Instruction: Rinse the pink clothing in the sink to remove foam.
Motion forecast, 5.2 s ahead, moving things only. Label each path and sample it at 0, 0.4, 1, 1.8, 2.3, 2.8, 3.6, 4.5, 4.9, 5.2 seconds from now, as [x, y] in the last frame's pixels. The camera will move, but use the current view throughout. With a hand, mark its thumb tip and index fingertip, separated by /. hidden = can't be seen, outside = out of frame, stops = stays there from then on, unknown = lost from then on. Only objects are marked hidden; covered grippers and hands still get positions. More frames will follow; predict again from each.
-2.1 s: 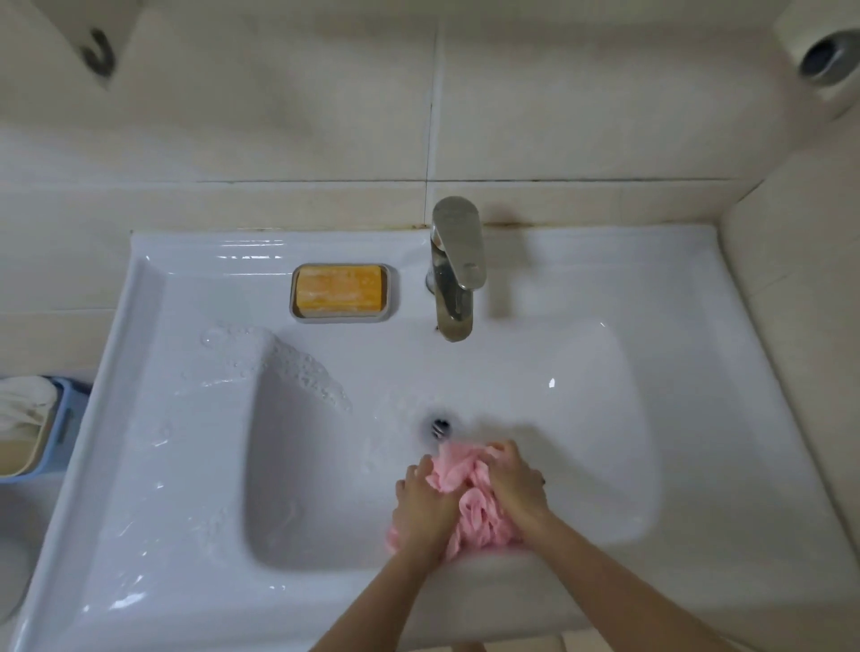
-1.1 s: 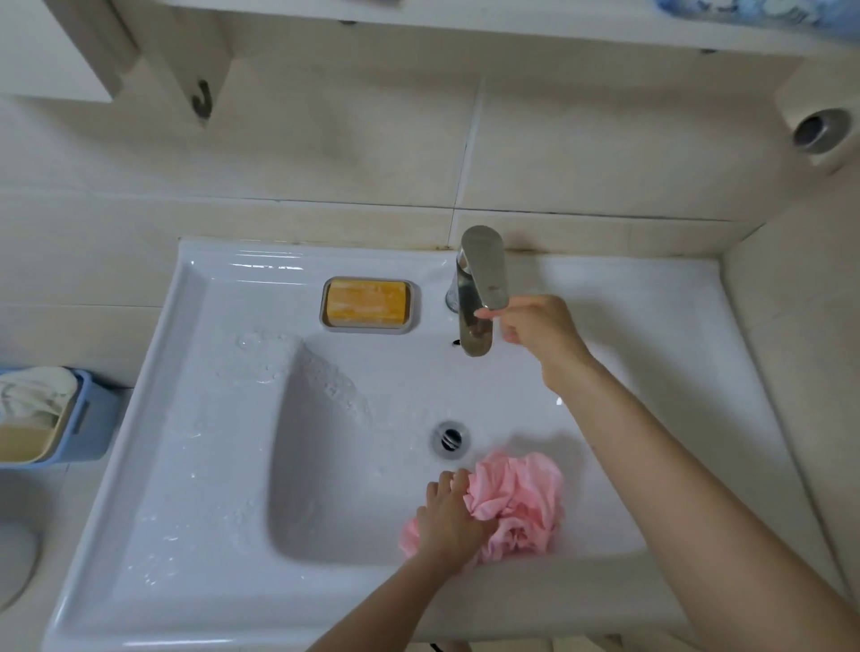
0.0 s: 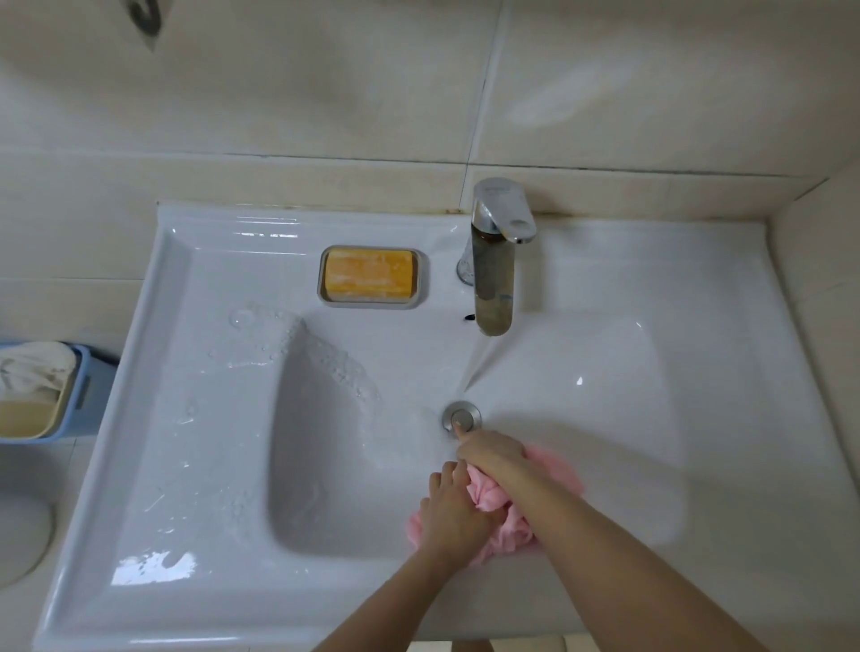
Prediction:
pink garment: [497, 508] [501, 506] [442, 417] [461, 422] [458, 420] [458, 462] [461, 431] [466, 423] [449, 422] [447, 435]
left hand: [505, 495]/[480, 465] [501, 499]/[482, 469] [477, 499]/[461, 418] [457, 494]/[468, 425] [460, 460]/[457, 385] [467, 448]/[463, 424] [475, 450]/[456, 431] [446, 405]/[419, 387] [449, 419]/[433, 388] [443, 413]/[432, 398]
right hand: [470, 450]/[466, 451] [471, 431]/[471, 437] [491, 428]/[503, 380] [489, 219]/[501, 199] [486, 384]/[514, 335] [460, 438]/[463, 450] [457, 407]/[469, 392] [496, 398]/[535, 367] [470, 400]/[472, 382] [443, 416]/[444, 410]

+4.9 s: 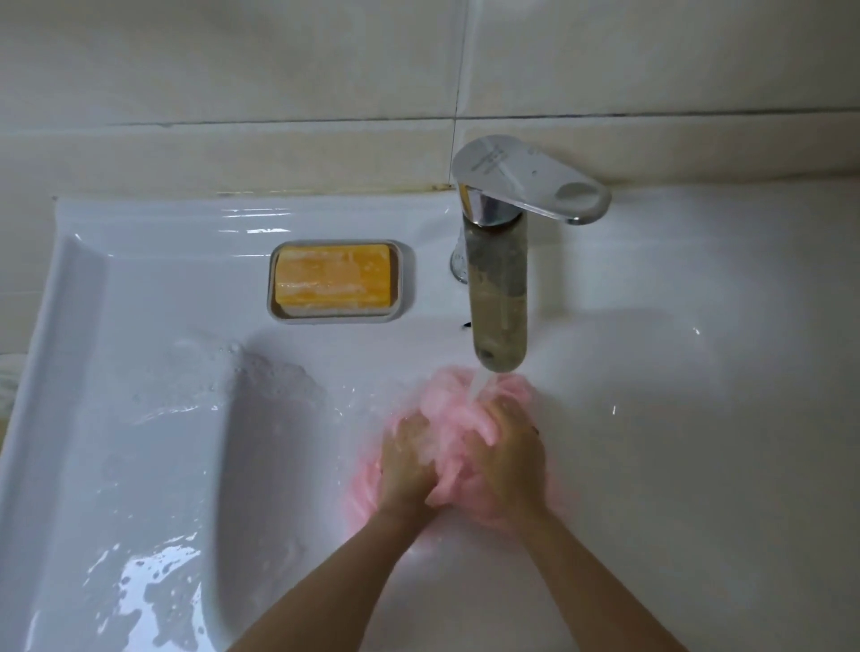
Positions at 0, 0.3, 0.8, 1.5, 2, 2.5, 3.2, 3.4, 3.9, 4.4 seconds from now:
pink garment: [450, 450] [448, 466] [477, 447] [472, 460] [475, 466] [478, 455] [473, 475] [469, 476] [464, 462] [468, 462]
left hand: [450, 445]/[429, 406] [442, 438]/[430, 415] [457, 474]/[458, 425] [418, 441]/[385, 465] [479, 449]/[455, 425] [487, 394]/[464, 373] [464, 464]/[459, 435] [458, 445]/[457, 441] [445, 410]/[421, 375] [437, 382]/[455, 417]
right hand: [474, 426]/[477, 400] [442, 448]/[442, 438] [523, 400]/[521, 389] [545, 450]/[553, 445] [465, 437]/[485, 419] [501, 388]/[493, 395] [460, 439]/[462, 433] [476, 415]/[471, 427] [493, 406]/[509, 391] [494, 404]/[487, 413]

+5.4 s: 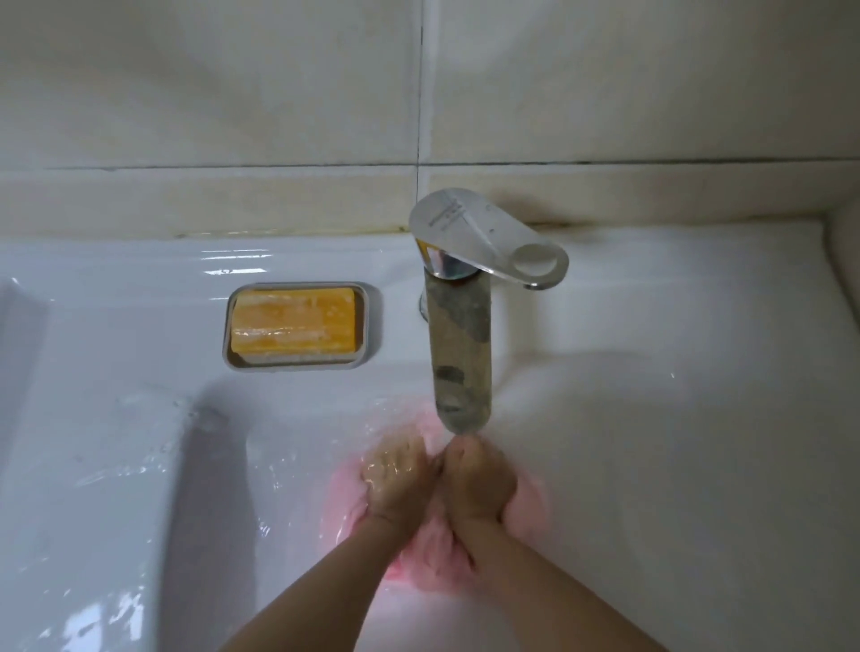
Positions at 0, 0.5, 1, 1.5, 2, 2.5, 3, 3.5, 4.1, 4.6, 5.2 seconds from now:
pink garment: [437, 508] [448, 504] [442, 510] [441, 534] [437, 512] [442, 506] [411, 515] [430, 532] [418, 533] [414, 512] [438, 531]
chrome faucet lever: [485, 237] [484, 238] [493, 268] stops
left hand: [425, 439]/[421, 451] [409, 477]/[386, 446] [420, 412]/[435, 432] [451, 526]/[429, 476] [421, 434]/[411, 455] [460, 521]/[426, 462] [407, 528]/[405, 471] [366, 428]/[402, 422] [420, 487]/[405, 461] [421, 451]/[415, 448] [449, 523]/[412, 462]
right hand: [454, 436]/[449, 468] [490, 335]/[516, 226] [455, 421]/[483, 409] [450, 518]/[452, 476] [443, 439]/[448, 465] [439, 495]/[460, 434] [433, 442]/[437, 463] [495, 439]/[495, 429] [426, 483]/[446, 467] [431, 434]/[445, 424] [433, 500]/[441, 460]

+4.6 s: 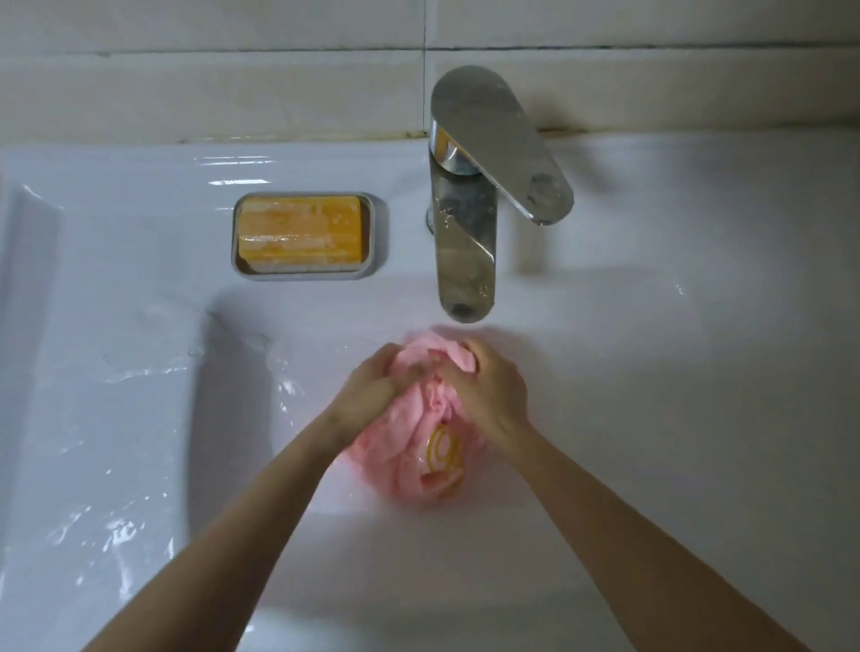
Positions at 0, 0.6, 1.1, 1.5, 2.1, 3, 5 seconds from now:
pink garment: [419, 419] [442, 441] [439, 429] [434, 434] [432, 441] [439, 425] [439, 443]
left hand: [427, 360]/[421, 362] [454, 435]/[419, 379] [429, 375]/[411, 364] [401, 362]/[411, 374] [433, 411]/[432, 406] [435, 429]/[417, 397] [378, 393]/[397, 403]
right hand: [437, 349]/[451, 343] [439, 414]/[447, 379] [449, 358]/[461, 367] [488, 414]/[469, 379] [452, 387]/[463, 383] [442, 406]/[455, 373] [502, 394]/[497, 387]

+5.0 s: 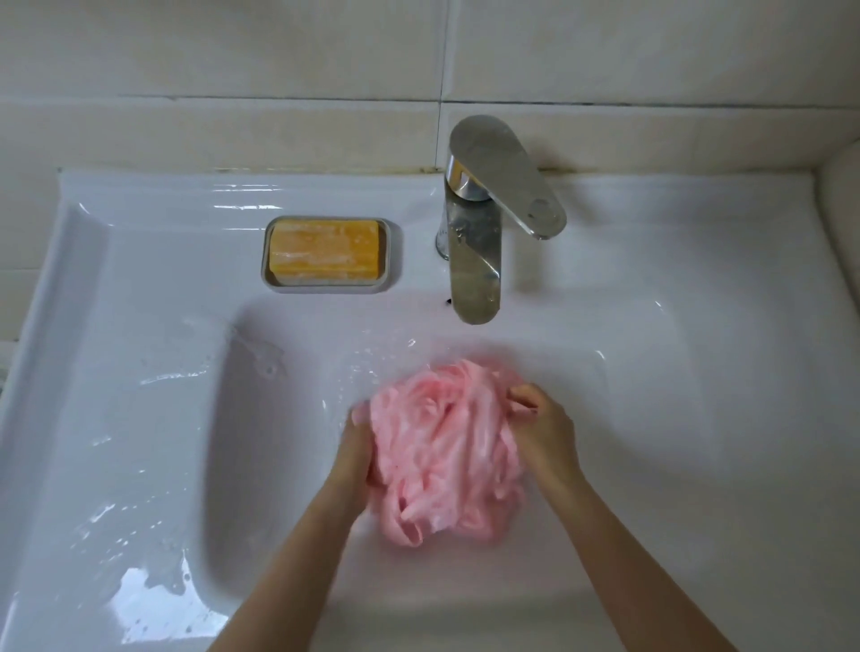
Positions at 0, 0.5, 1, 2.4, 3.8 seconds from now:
pink garment: [443, 450] [447, 468] [439, 443] [440, 423] [285, 484]
left hand: [387, 401]/[404, 413] [424, 393]/[404, 400] [436, 399]/[418, 407] [428, 411]/[419, 395] [301, 444]/[278, 463]
right hand: [503, 404]/[498, 398] [453, 399]/[470, 403] [457, 394]/[460, 384] [437, 394]/[454, 386] [458, 451]/[459, 423]

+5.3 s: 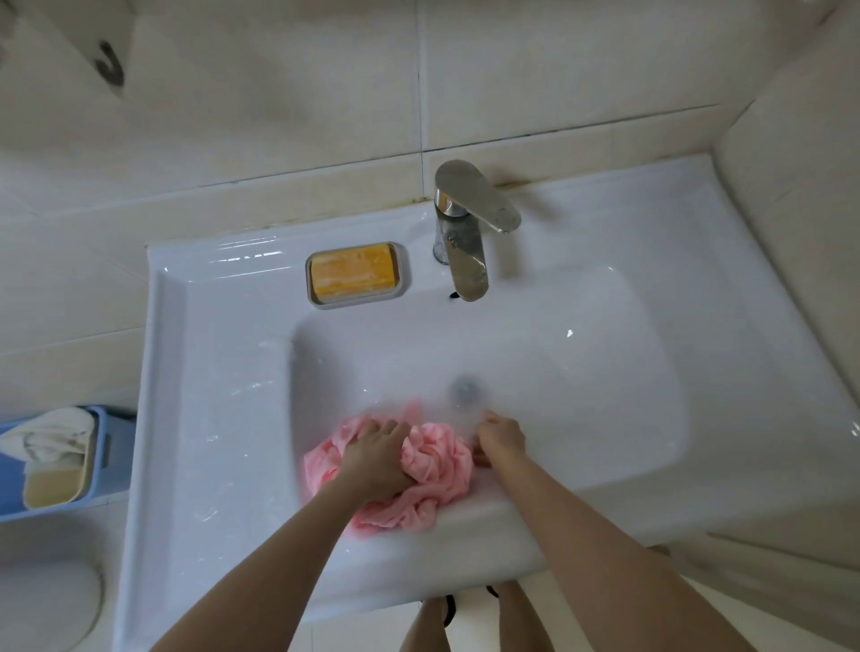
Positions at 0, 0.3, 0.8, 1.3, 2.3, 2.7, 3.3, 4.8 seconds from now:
left hand: [432, 479]/[411, 421] [431, 476]/[411, 421] [434, 475]/[410, 422] [446, 481]/[404, 444] [440, 471]/[404, 424] [439, 469]/[402, 432] [435, 497]/[404, 448] [436, 484]/[426, 457]
right hand: [479, 435]/[477, 418] [478, 432]/[477, 406] [475, 439]/[467, 397] [569, 470]/[559, 472] [554, 447]/[537, 443] [542, 442]/[525, 444] [504, 448]/[494, 412] [471, 434]/[470, 388]

